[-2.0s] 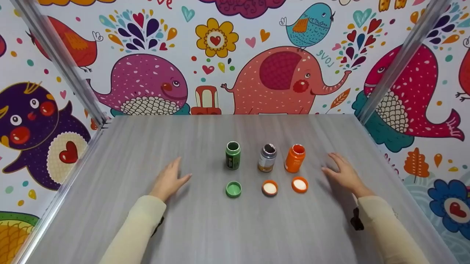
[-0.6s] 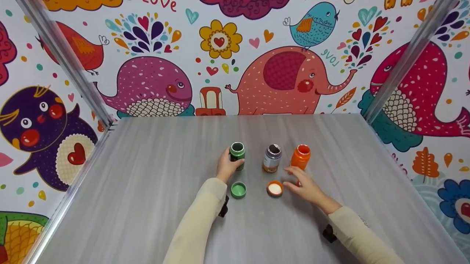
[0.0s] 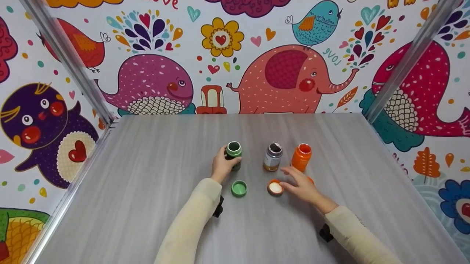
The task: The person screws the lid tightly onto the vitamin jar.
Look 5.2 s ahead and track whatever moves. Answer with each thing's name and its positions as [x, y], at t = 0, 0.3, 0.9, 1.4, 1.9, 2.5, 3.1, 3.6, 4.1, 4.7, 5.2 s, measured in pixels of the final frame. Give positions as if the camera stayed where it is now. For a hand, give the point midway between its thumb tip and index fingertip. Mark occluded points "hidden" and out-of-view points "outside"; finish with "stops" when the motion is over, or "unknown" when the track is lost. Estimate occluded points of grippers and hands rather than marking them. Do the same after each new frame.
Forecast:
green vitamin jar: [234, 156] [227, 158] [218, 162] [217, 163] [216, 162] [217, 163] [217, 165] [223, 173] [226, 175] [232, 176] [237, 176]
green jar lid: [239, 188] [239, 188] [239, 188] [239, 188] [239, 189] [240, 188] [242, 185] [245, 183] [245, 183] [248, 168] [250, 166]
left hand: [235, 155] [228, 156] [218, 161] [217, 162] [217, 162] [217, 162] [217, 165] [225, 173] [228, 177] [234, 178] [238, 178]
right hand: [280, 181] [276, 183] [268, 180] [248, 185] [240, 191] [239, 192] [241, 190] [243, 188] [244, 187] [248, 173] [248, 170]

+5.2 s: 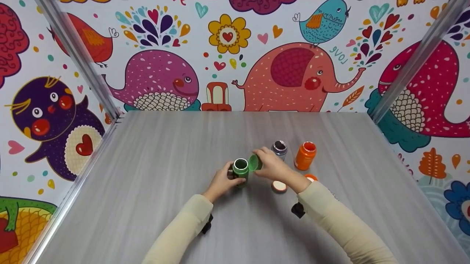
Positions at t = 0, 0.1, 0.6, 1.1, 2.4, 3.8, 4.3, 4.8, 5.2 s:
green jar lid: [254, 162] [254, 162] [248, 160] [243, 165] stops
right hand: [253, 166] [252, 166] [245, 164] [240, 169] [238, 169] [239, 164] [240, 167] stops

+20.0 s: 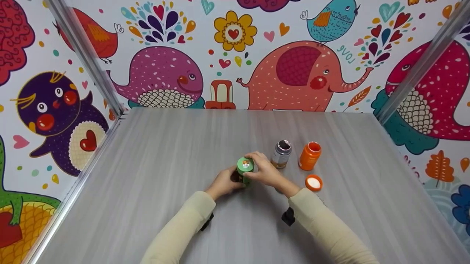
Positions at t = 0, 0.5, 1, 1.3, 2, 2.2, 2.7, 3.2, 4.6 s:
green vitamin jar: [244, 175] [244, 176] [245, 172] [246, 168] [247, 158] stops
green jar lid: [245, 165] [246, 165] [246, 162] [247, 157] [248, 148] [248, 146] stops
left hand: [244, 179] [245, 180] [245, 178] [245, 173] [242, 166] [243, 165] [242, 165] [241, 165] [230, 167]
right hand: [243, 169] [243, 169] [254, 171] [268, 174] [283, 173] [284, 174] [287, 172] [288, 156] [276, 159]

